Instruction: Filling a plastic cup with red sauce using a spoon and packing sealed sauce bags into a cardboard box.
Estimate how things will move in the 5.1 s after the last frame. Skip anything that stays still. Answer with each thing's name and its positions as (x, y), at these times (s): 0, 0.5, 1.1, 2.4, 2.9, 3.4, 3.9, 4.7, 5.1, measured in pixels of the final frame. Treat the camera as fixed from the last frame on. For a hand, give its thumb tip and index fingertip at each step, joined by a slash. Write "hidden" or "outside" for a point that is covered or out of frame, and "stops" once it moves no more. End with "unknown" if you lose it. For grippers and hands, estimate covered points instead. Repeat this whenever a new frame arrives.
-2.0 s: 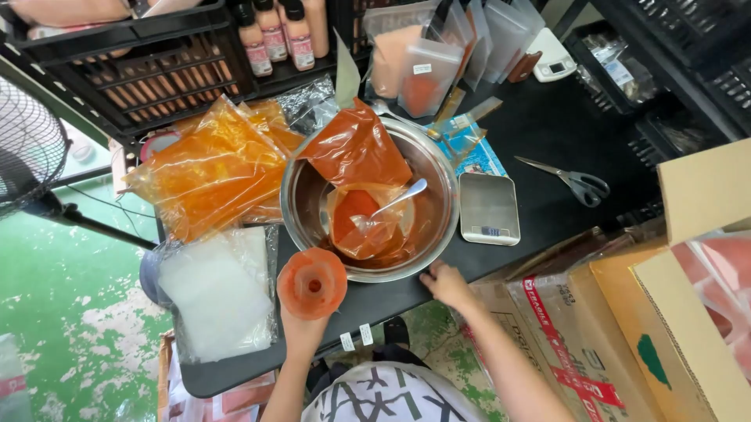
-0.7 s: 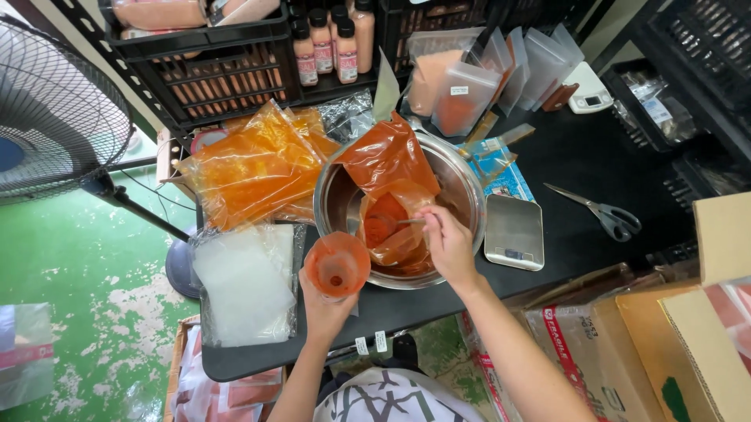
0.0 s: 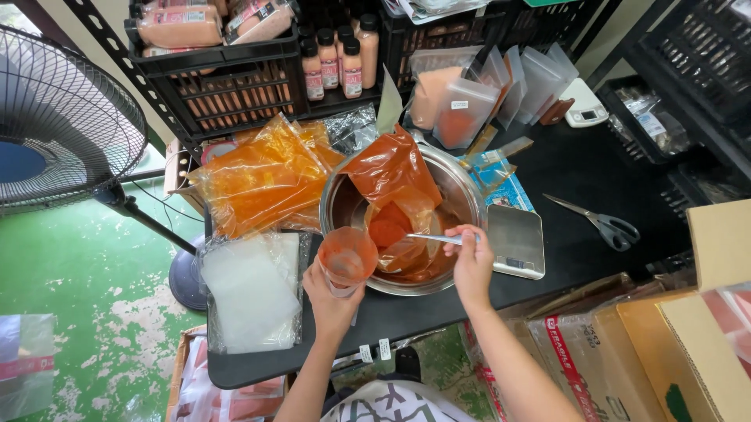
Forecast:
orange-stained plastic funnel: (347, 257) (354, 250) (347, 250) (397, 254) (542, 241) (568, 203) (532, 235) (504, 249) (509, 257)
translucent zip pouch: (341, 290) (325, 293) (325, 288) (363, 296) (512, 295) (548, 231) (520, 275) (493, 296) (499, 300)
long metal spoon: (427, 237) (438, 218) (419, 220) (448, 259) (592, 277) (604, 234) (544, 224) (389, 238) (389, 238)
left hand: (366, 283)/(320, 249) (368, 280)/(323, 245) (364, 283)/(316, 243) (405, 293)/(369, 248) (544, 294)/(512, 223) (571, 231)/(549, 183) (542, 271)/(518, 221) (519, 287)/(486, 238) (523, 295)/(491, 239)
right hand: (471, 232)/(457, 231) (501, 215)/(488, 211) (455, 235)/(437, 233) (503, 269)/(482, 266) (677, 310)/(648, 301) (685, 250)/(661, 240) (658, 236)/(633, 231) (550, 254)/(544, 240) (500, 296)/(496, 301)

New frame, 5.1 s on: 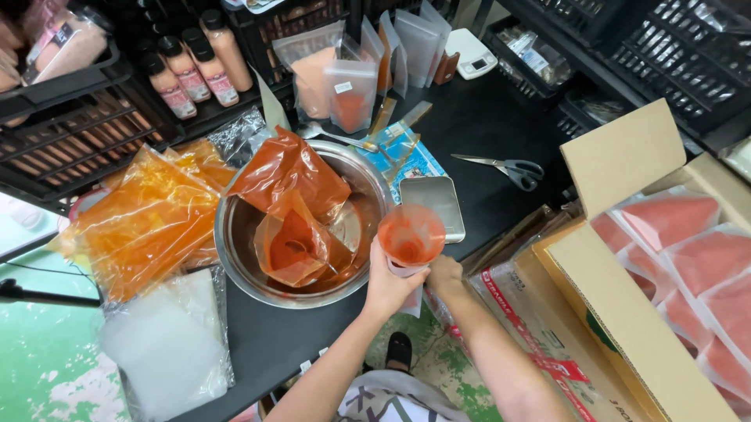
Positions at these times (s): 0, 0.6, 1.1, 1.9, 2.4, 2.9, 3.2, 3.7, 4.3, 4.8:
orange-stained plastic funnel: (411, 237) (410, 233) (403, 236) (410, 237) (419, 243) (426, 236) (433, 226) (433, 221) (423, 221) (423, 225)
translucent zip pouch: (410, 282) (406, 281) (404, 285) (408, 289) (416, 294) (422, 287) (428, 275) (429, 266) (422, 268) (422, 271)
left hand: (431, 271)/(390, 223) (428, 268)/(390, 217) (426, 270)/(385, 222) (432, 272)/(394, 223) (437, 277)/(401, 229) (442, 272)/(409, 225) (448, 258)/(415, 217) (446, 246)/(413, 212) (441, 247)/(407, 210) (440, 252)/(404, 214)
right hand: (433, 266)/(432, 271) (429, 264)/(426, 265) (447, 289)/(443, 288) (419, 266)/(415, 261) (417, 315)/(425, 282) (429, 332)/(430, 300) (451, 330)/(455, 301) (447, 284)/(438, 262) (418, 264)/(425, 274) (426, 285)/(425, 283)

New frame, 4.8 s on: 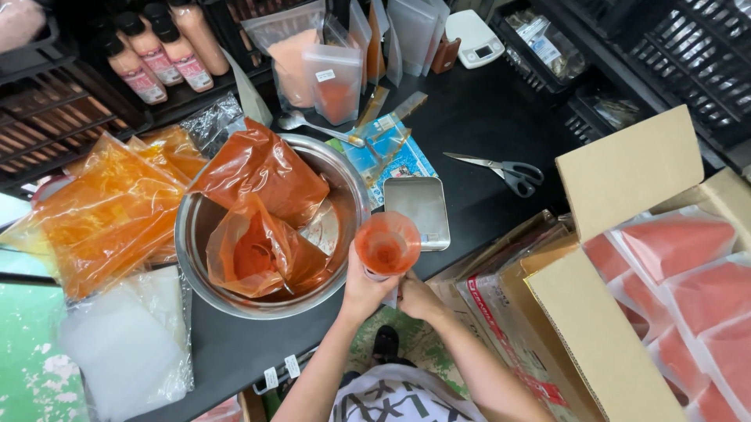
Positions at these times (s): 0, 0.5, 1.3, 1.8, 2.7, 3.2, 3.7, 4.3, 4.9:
orange-stained plastic funnel: (387, 245) (386, 247) (438, 167) stops
translucent zip pouch: (388, 290) (388, 291) (421, 209) stops
long metal spoon: (265, 251) (265, 251) (265, 251) (265, 251) (282, 257) (304, 233) (377, 186) (471, 186) (431, 191)
left hand: (408, 272)/(371, 228) (409, 274)/(370, 229) (447, 202)/(419, 154) (379, 263)/(332, 220) (170, 278)/(194, 256) (158, 286)/(174, 257) (167, 288)/(176, 250) (203, 287)/(225, 251) (174, 295)/(193, 256)
right hand: (400, 298)/(399, 296) (399, 299)/(400, 299) (415, 313)/(415, 308) (326, 287)/(330, 250) (280, 267)/(272, 268) (327, 239)/(312, 235) (425, 196)/(411, 190) (502, 206)/(488, 194) (467, 222)/(449, 211)

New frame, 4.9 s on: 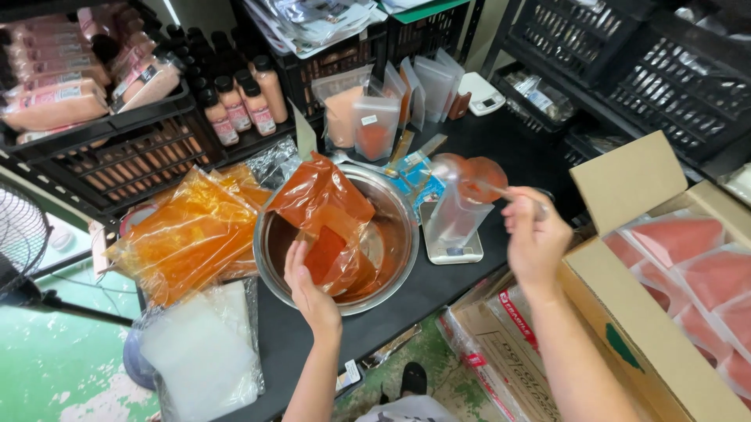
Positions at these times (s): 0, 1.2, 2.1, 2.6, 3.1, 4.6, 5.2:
orange-stained plastic funnel: (480, 182) (480, 182) (480, 182) (483, 175) (487, 170) (336, 161) (279, 247)
long metal spoon: (487, 186) (362, 250) (464, 194) (518, 193) (528, 182) (448, 210) (359, 267)
left hand: (295, 269)/(303, 242) (258, 288)/(258, 263) (405, 242)/(395, 215) (477, 197)/(467, 192) (480, 190)/(470, 186) (343, 188)/(332, 186) (292, 278)/(283, 274)
right hand: (525, 197)/(510, 192) (388, 247)/(376, 247) (510, 196)/(499, 191) (555, 194)/(543, 189) (577, 186)/(564, 180) (502, 196)/(495, 193) (469, 221)/(476, 194)

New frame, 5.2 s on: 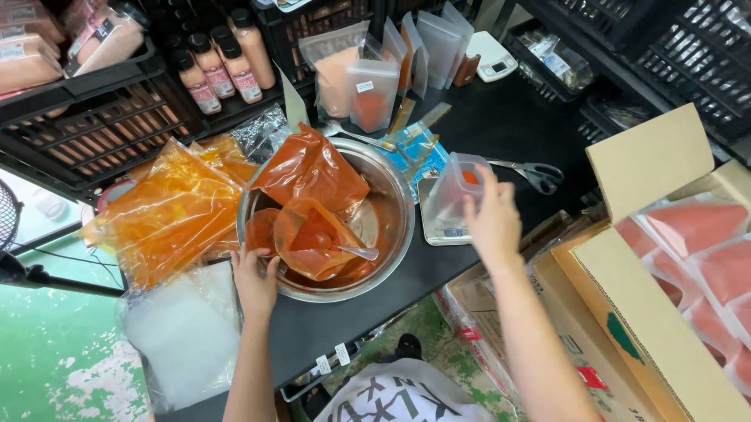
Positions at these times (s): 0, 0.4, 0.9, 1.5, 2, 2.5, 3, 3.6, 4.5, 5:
translucent zip pouch: (455, 193) (468, 198) (424, 259) (428, 251) (428, 251) (428, 251) (429, 252) (460, 218) (472, 175) (458, 187)
left hand: (278, 257)/(268, 252) (266, 258)/(254, 247) (331, 268)/(329, 249) (439, 275)/(437, 261) (415, 254)/(417, 248) (411, 245)/(400, 276) (414, 254)/(406, 277) (450, 203)/(454, 226) (437, 152)/(444, 180) (445, 166)/(449, 161)
right hand: (467, 201)/(477, 171) (475, 205)/(478, 207) (436, 283)/(434, 268) (448, 265)/(443, 230) (447, 247)/(440, 236) (451, 245)/(441, 235) (451, 296)/(469, 310) (474, 327)/(485, 345) (482, 302)/(477, 305) (453, 159)/(464, 133)

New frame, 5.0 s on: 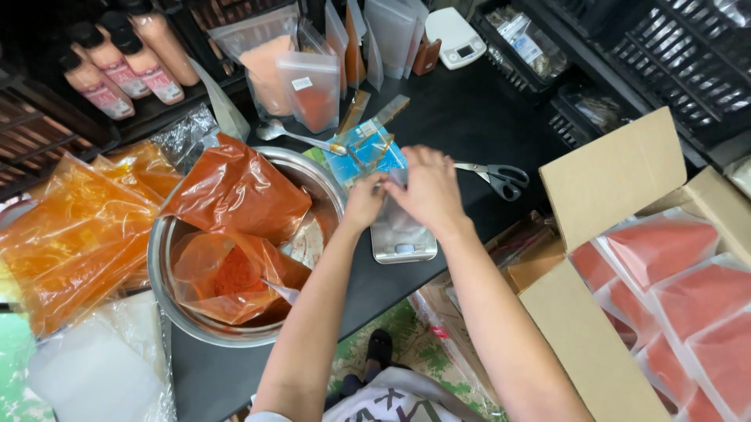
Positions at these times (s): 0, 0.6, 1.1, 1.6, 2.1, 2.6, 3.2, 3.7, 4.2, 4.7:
translucent zip pouch: (401, 211) (412, 223) (430, 242) outside outside outside hidden hidden hidden hidden
left hand: (390, 184)/(394, 177) (412, 190)/(417, 189) (416, 186)/(419, 186) (669, 276)/(684, 244) (640, 403)/(657, 398) outside/(634, 406) (292, 380)/(298, 383) (123, 420)/(107, 403) (156, 399)/(157, 387) (139, 415)/(151, 418)
right hand: (390, 184)/(404, 152) (426, 197)/(427, 198) (487, 272)/(488, 274) outside outside (732, 375)/outside (292, 419)/(283, 389) outside outside outside

